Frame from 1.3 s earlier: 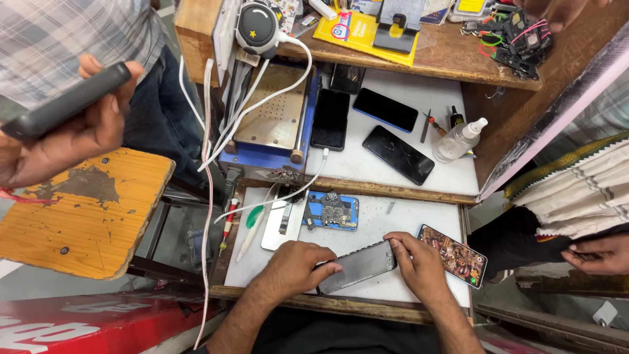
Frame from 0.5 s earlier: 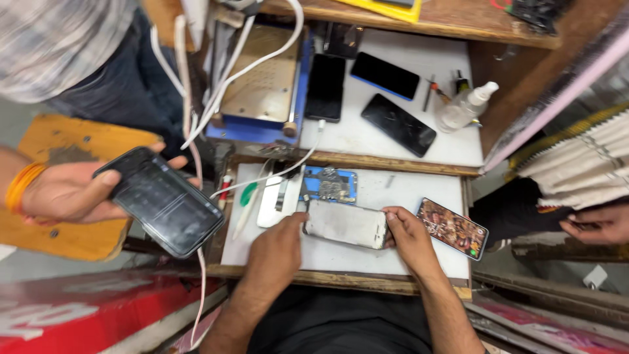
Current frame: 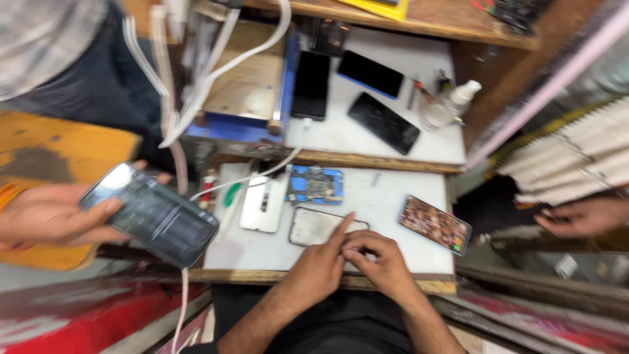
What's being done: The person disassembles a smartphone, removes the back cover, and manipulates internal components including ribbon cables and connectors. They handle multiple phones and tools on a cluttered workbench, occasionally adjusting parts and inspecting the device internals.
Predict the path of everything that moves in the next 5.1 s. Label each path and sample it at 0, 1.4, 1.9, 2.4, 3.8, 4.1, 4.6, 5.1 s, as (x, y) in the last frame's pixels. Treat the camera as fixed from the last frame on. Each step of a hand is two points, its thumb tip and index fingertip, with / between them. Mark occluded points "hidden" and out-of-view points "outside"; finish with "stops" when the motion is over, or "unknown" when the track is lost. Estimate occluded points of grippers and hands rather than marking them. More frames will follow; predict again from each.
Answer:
blue phone chassis with circuit board: (314, 184) (366, 185) (386, 190) (418, 235) (389, 198) stops
silver-backed display panel with ribbon cable: (263, 199) (343, 182) (356, 189) (381, 232) (341, 225) stops
left hand: (346, 258)/(348, 211) (290, 208)/(316, 160) (296, 210)/(318, 165) (318, 256)/(349, 219) (287, 201)/(288, 197) (321, 213)/(333, 206) (260, 200)/(252, 191) (316, 210)/(324, 207)
right hand: (345, 253)/(344, 248) (373, 239)/(369, 237) (379, 238)/(374, 236) (397, 235)/(391, 233) (339, 201)/(338, 189) (341, 197)/(338, 192) (337, 200)/(334, 191) (338, 219)/(340, 210)

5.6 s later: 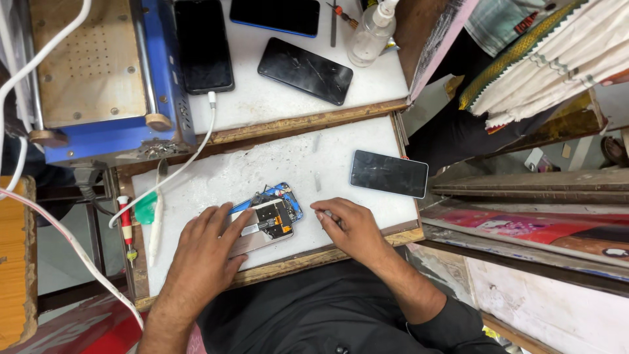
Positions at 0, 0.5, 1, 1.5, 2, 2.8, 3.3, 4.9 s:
blue phone chassis with circuit board: (270, 199) (280, 191) (173, 167) (166, 178) stops
silver-backed display panel with ribbon cable: (254, 228) (261, 219) (180, 198) (177, 212) (171, 232) stops
left hand: (243, 258)/(249, 206) (251, 247)/(255, 200) (197, 219)/(152, 201) (163, 219)/(135, 215) (188, 241)/(183, 236) (274, 244)/(271, 235) stops
right hand: (319, 215)/(313, 205) (325, 216)/(317, 208) (326, 215)/(319, 207) (326, 214)/(320, 207) (360, 197)/(356, 183) (319, 186)/(321, 181) (321, 145)/(319, 138) (258, 170)/(255, 152)

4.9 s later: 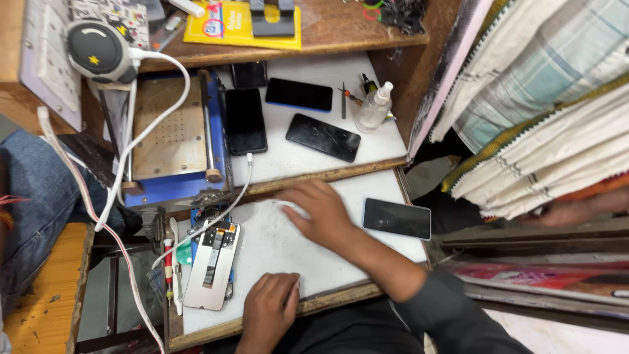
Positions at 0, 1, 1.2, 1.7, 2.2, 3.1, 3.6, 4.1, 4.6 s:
light-blue-edged smartphone: (397, 218) (393, 207) (390, 203) stops
dark purple Vivo smartphone: hidden hidden hidden (312, 230) (319, 235) (310, 248) (250, 246) (255, 245) (260, 245)
black phone case: hidden hidden hidden (309, 232) (318, 239) (333, 254) (330, 239) (325, 230) (325, 228)
left hand: (294, 288)/(294, 278) outside (134, 201)/(88, 155) (299, 256)/(280, 198) (322, 268)/(297, 214) (328, 279)/(301, 223) (205, 253)/(266, 212) (218, 237)/(267, 207) (217, 240)/(279, 207)
right hand: (285, 212)/(283, 197) (366, 226)/(367, 209) (351, 238)/(349, 228) (360, 245)/(327, 238) (354, 227)/(334, 232) (326, 231)/(320, 229) (360, 215)/(352, 216) stops

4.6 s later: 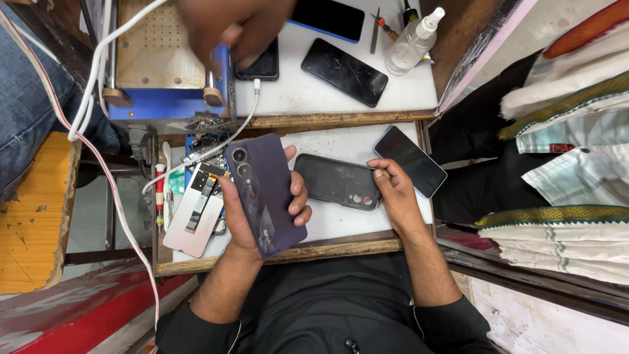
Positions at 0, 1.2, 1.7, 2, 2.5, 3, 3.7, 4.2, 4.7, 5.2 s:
silver-backed display panel with ribbon cable: (196, 210) hidden hidden (205, 206) (196, 221) (279, 249) (294, 212) (309, 185) (339, 179) (331, 190)
dark purple Vivo smartphone: (266, 195) hidden hidden hidden (180, 42) stops
black phone case: (337, 181) (339, 182) (336, 186) (336, 183) (311, 141) (282, 146) (320, 45) stops
left hand: (215, 180)/(291, 151) (259, 21)/outside (291, 92)/(287, 68) (228, 228)/(209, 198) (207, 252)/(178, 212) (279, 283)/(265, 237) (282, 232)/(297, 204) (272, 200)/(289, 191) (304, 216)/(301, 195) (315, 194)/(317, 200)
right hand: (375, 171)/(367, 166) (374, 175)/(368, 166) (369, 178)/(362, 170) (369, 177)/(363, 169) (352, 145)/(346, 138) (331, 143)/(324, 132) (325, 168)/(313, 152) (363, 169)/(346, 167) (369, 147)/(339, 132) (338, 164)/(331, 163)

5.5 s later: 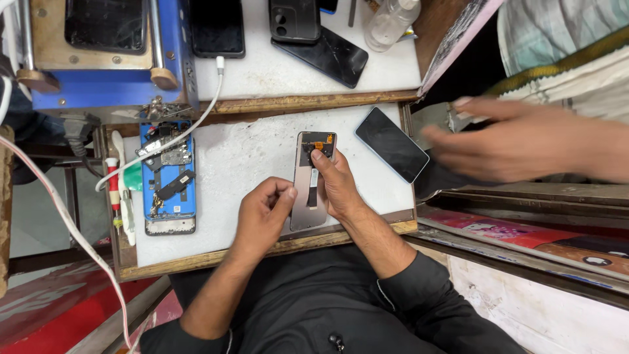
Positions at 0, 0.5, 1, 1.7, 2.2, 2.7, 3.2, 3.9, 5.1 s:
left hand: (292, 191)/(295, 193) (292, 181)/(296, 188) (293, 196)/(298, 183) (292, 178)/(297, 178) (287, 183)/(291, 175) (290, 185)/(294, 176) (289, 186)/(295, 173) (287, 186)/(290, 174) (280, 184)/(288, 166)
right hand: (315, 152)/(307, 152) (312, 154)/(304, 154) (310, 156)/(303, 154) (307, 159)/(300, 157) (307, 161)/(302, 160) (307, 162)/(302, 161) (307, 161)/(302, 160) (306, 160)/(300, 154) (301, 161)/(297, 158)

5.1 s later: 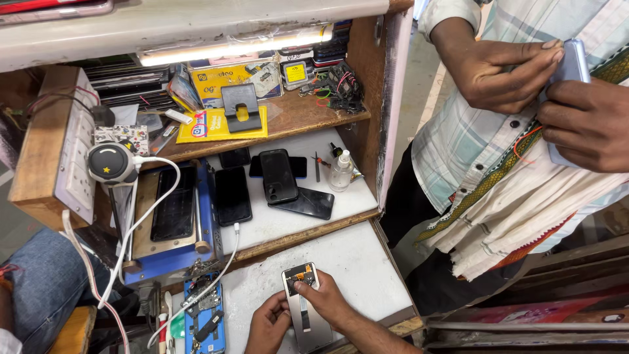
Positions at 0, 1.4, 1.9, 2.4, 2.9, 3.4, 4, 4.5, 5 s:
left hand: (289, 311)/(293, 292) (292, 315)/(296, 292) (288, 307)/(296, 298) (288, 310)/(295, 299) (288, 311)/(294, 296) (286, 307)/(295, 299) (280, 290)/(284, 283) (281, 293)/(285, 284) (273, 283)/(282, 282)

